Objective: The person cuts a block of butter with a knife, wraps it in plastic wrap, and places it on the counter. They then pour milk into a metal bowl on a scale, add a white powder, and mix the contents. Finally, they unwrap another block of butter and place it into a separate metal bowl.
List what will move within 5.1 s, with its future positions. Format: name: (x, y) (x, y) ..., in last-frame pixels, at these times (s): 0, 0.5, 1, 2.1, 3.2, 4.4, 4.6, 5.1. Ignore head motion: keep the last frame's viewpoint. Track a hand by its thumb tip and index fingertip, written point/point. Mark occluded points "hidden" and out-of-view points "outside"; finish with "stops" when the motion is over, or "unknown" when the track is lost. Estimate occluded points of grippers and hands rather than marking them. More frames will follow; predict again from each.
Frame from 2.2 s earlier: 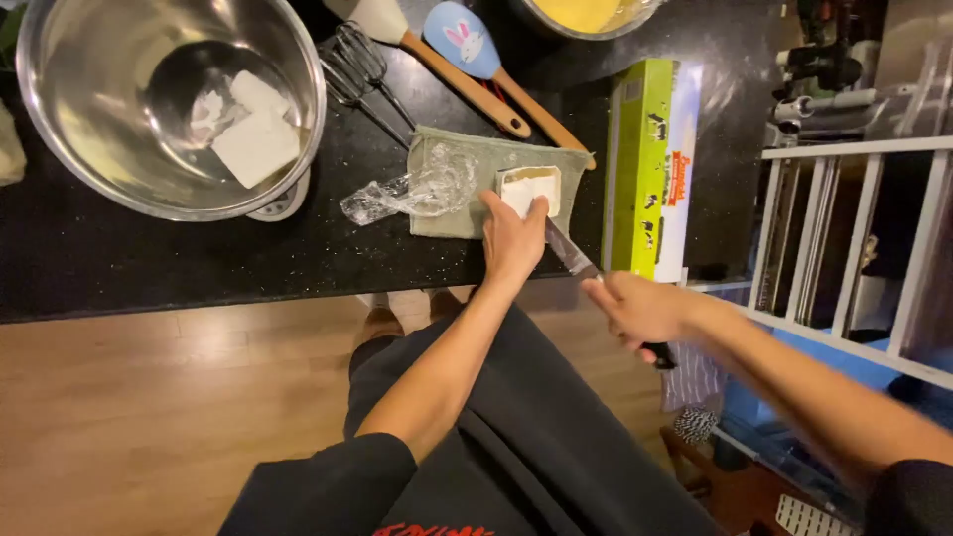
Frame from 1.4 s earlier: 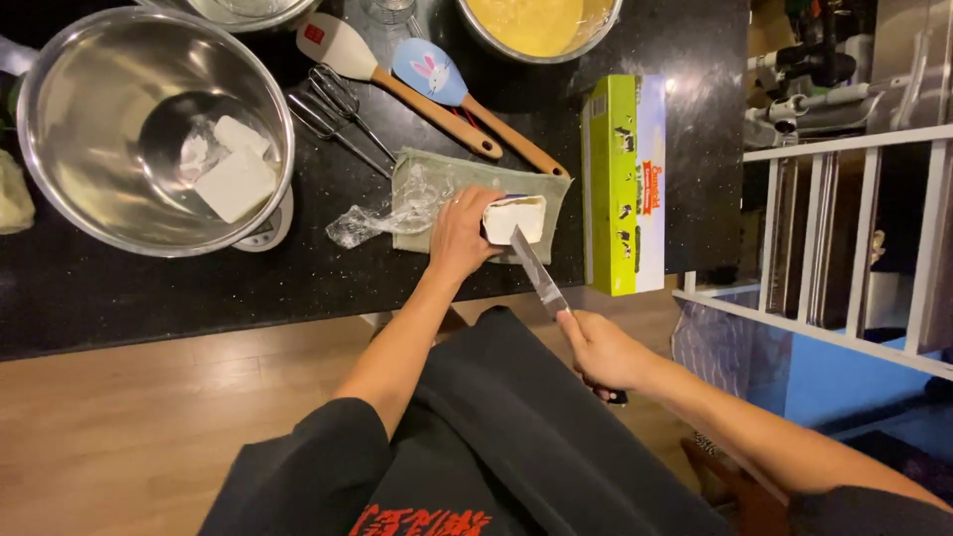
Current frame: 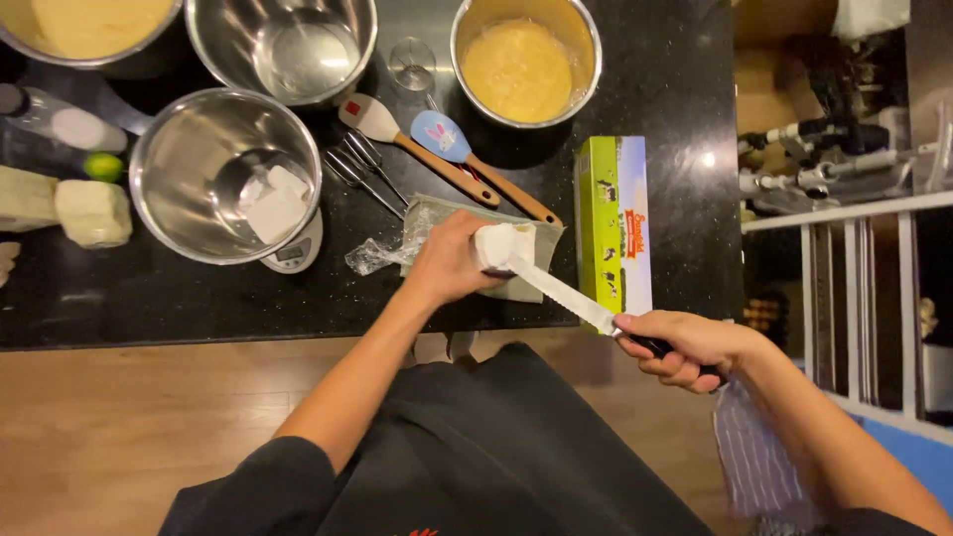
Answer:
serrated knife with black handle: (603, 319) (452, 256) (450, 203) (597, 313) (550, 327) (523, 342) (521, 342) (513, 336)
butter block in blue wrapper: (505, 247) (347, 240) (294, 271) (506, 253) (515, 255) stops
left hand: (505, 279)/(495, 232) (371, 280)/(339, 242) (335, 306)/(282, 260) (530, 279)/(478, 242) (508, 292)/(489, 219) (496, 296)/(494, 222) (495, 294)/(494, 223) (496, 278)/(492, 218)
right hand: (617, 316)/(646, 353) (480, 253)/(515, 281) (463, 192)/(488, 240) (606, 334)/(627, 366) (552, 343)/(569, 374) (512, 359)/(526, 392) (516, 356)/(526, 392) (512, 345)/(515, 386)

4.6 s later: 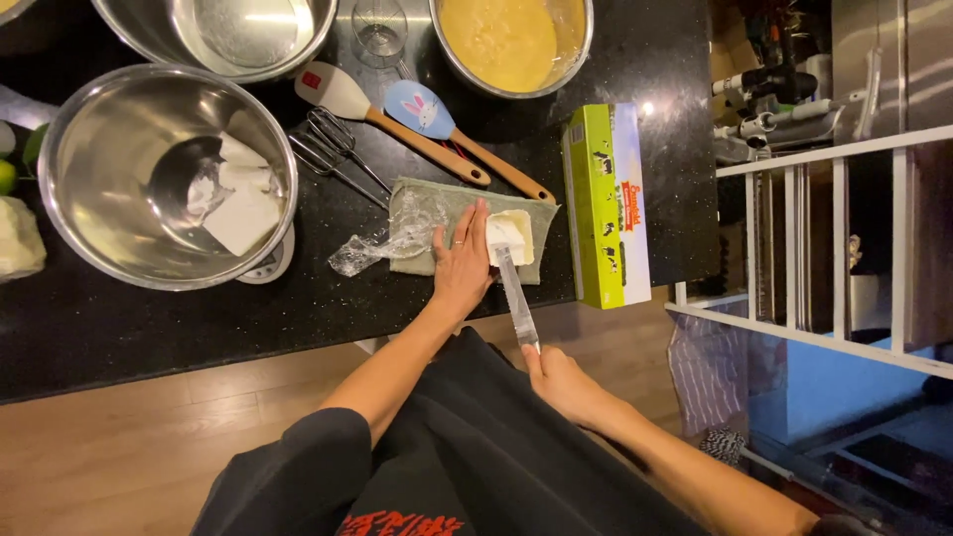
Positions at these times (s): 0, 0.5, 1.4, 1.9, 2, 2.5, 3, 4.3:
serrated knife with black handle: (526, 331) (520, 327) (506, 330) (303, 321) (311, 328) (356, 303) (445, 297) (587, 281)
butter block in blue wrapper: (509, 238) (509, 235) (387, 221) (119, 299) (118, 290) (108, 278) (210, 301) (497, 243)
left hand: (486, 280)/(484, 207) (486, 263)/(481, 203) (404, 258)/(335, 214) (201, 306)/(66, 312) (186, 312)/(54, 302) (138, 314)/(25, 282) (286, 317)/(155, 318) (488, 280)/(450, 248)
right hand: (524, 347)/(534, 380) (518, 335)/(525, 376) (505, 323)/(532, 349) (322, 271)/(361, 299) (324, 277)/(362, 302) (344, 261)/(373, 291) (439, 273)/(465, 308) (579, 311)/(585, 324)

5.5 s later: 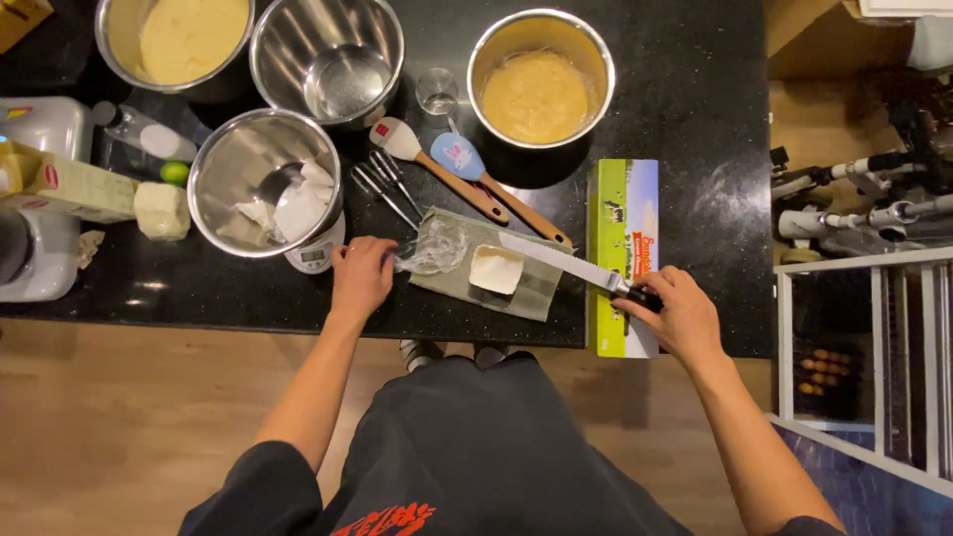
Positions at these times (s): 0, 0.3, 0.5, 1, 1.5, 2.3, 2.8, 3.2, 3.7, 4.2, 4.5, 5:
serrated knife with black handle: (590, 272) (595, 253) (596, 253) (576, 260) (594, 273) stops
clear plastic wrap: (430, 250) (415, 236) (395, 248) (386, 253) (405, 265) (439, 289) (415, 311) (417, 363) (435, 314) (429, 305) (442, 303) (476, 270)
left hand: (390, 259)/(395, 245) (369, 252)/(374, 248) (357, 255)/(362, 252) (348, 249)/(350, 246) (366, 248)/(369, 244) (415, 269)/(408, 267) (386, 276)/(392, 275) (432, 306)/(462, 287) (418, 267)/(426, 272) (395, 237)/(404, 248) (404, 245)/(422, 263) (452, 214)/(459, 225)
right hand: (620, 306)/(638, 290) (616, 287)/(637, 273) (617, 285)/(636, 273) (612, 282)/(626, 265) (590, 282)/(605, 259) (497, 260)/(507, 254) (518, 246)/(522, 249) (466, 277)/(475, 273) (532, 259)/(538, 254) (530, 269)/(533, 267) (540, 264)/(546, 259) (543, 276)/(551, 275)

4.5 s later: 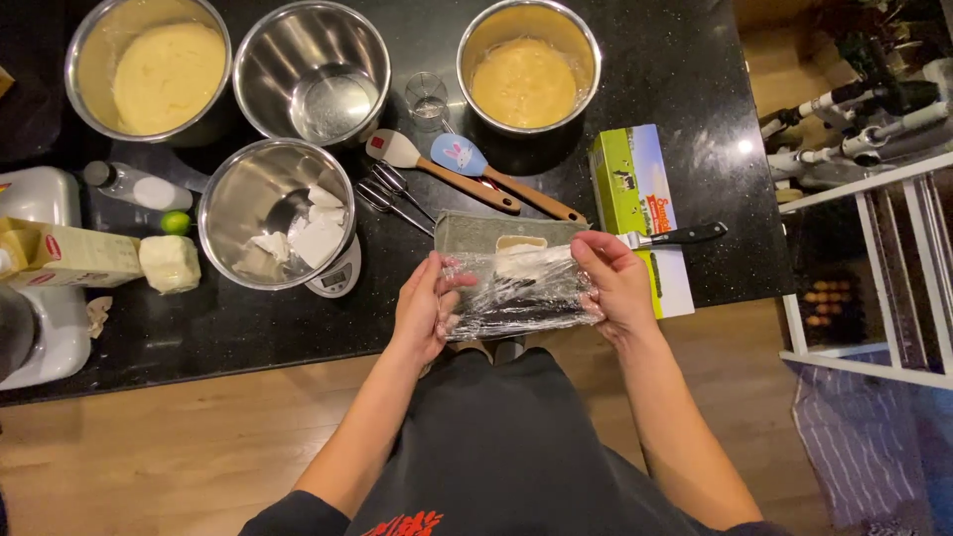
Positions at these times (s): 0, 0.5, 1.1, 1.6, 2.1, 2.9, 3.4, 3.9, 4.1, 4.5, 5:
serrated knife with black handle: (628, 241) (628, 241) (628, 241) (630, 241) (675, 242) (530, 67) stops
butter block in blue wrapper: (520, 258) (520, 258) (520, 258) (527, 262) (524, 262) (523, 262) (524, 254) (533, 243) (527, 247) (542, 236) (808, 220)
clear plastic wrap: (518, 290) (518, 264) (522, 253) (549, 271) (544, 264) (548, 259) (527, 253) (533, 242) (526, 247) (544, 236) (809, 221)
left hand: (434, 250)/(454, 265) (466, 214)/(474, 223) (522, 258)/(506, 242) (527, 286)/(540, 236) (520, 291)/(532, 230) (557, 278)/(499, 239) (553, 279)/(504, 237) (545, 252)/(511, 201) (547, 272)/(516, 202) (522, 218)/(514, 202) (519, 272)/(500, 253)
right hand: (574, 243)/(577, 237) (569, 256)/(576, 254) (562, 236)/(566, 235) (643, 268)/(640, 237) (698, 253)/(708, 236) (540, 96)/(555, 85) (521, 244)/(538, 209) (510, 271)/(530, 218) (520, 261)/(518, 233) (552, 236)/(530, 206) (768, 209)/(825, 229)

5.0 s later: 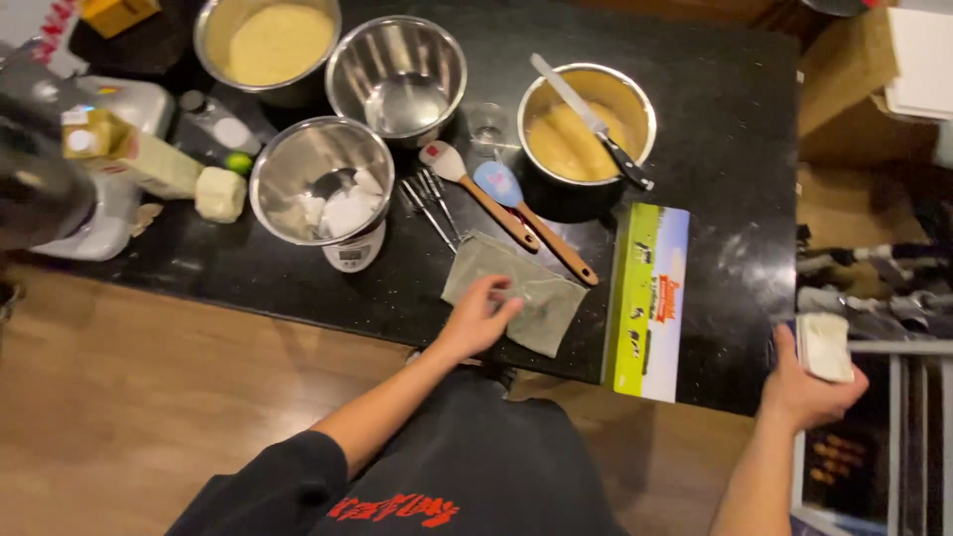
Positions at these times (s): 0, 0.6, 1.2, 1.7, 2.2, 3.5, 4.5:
butter block in blue wrapper: (822, 347) (760, 341) hidden hidden (734, 346) stops
clear plastic wrap: (822, 347) (760, 341) hidden hidden (731, 346) stops
milk carton with gold top: (137, 155) (137, 155) (137, 155) (119, 161) (213, 278) (429, 194) (416, 192)
small white carton cap: (79, 141) (79, 141) (79, 141) (68, 149) (142, 255) (221, 201) (233, 206)
left hand: (521, 301)/(510, 280) (264, 265)/(273, 273) (141, 202)/(89, 202) (125, 169)/(67, 149) (187, 295)/(154, 230) (221, 187)/(244, 223) (233, 199)/(253, 222)
right hand: (786, 324)/(840, 363) (753, 310)/(772, 318) (401, 217)/(411, 240) (310, 318)/(325, 321) (179, 333)/(195, 259) (440, 226)/(430, 172) (424, 226)/(419, 172)

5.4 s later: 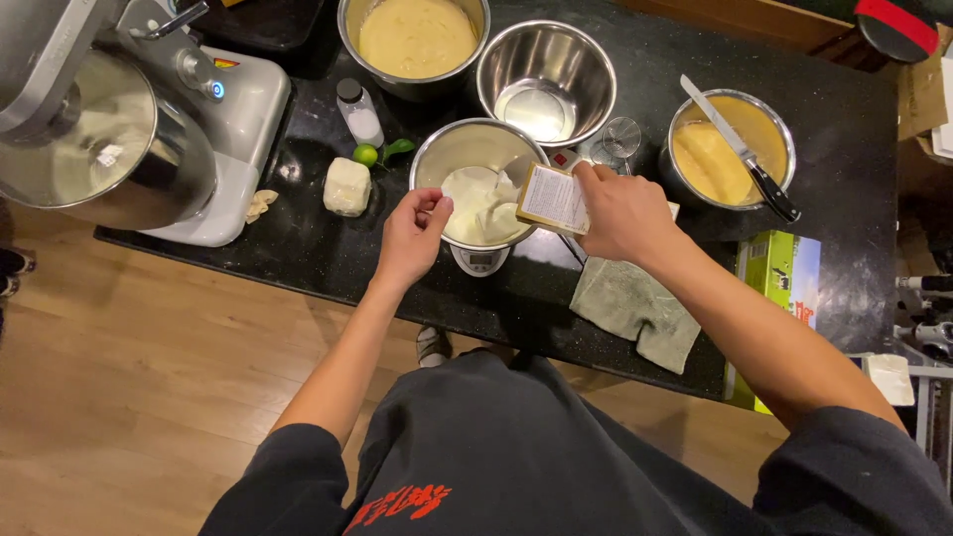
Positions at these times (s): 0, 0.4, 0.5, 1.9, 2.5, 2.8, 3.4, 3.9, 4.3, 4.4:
small white carton cap: (442, 199) (447, 194) (449, 192) (457, 190) (468, 185) (474, 188) (475, 193) (487, 188) stops
left hand: (448, 203)/(440, 199) (451, 202)/(442, 192) (452, 202)/(443, 190) (460, 200)/(454, 185) (471, 196)/(466, 186) (475, 199)/(470, 187) (476, 205)/(471, 193) (487, 199)/(481, 189) (495, 201)/(485, 187) (496, 199)/(487, 185)
right hand: (583, 237)/(585, 182) (583, 235)/(584, 180) (581, 236)/(582, 178) (581, 231)/(576, 176) (571, 230)/(574, 165) (566, 233)/(566, 168) (576, 236)/(572, 173) (576, 232)/(568, 170) (570, 232)/(564, 164) (566, 232)/(563, 161)

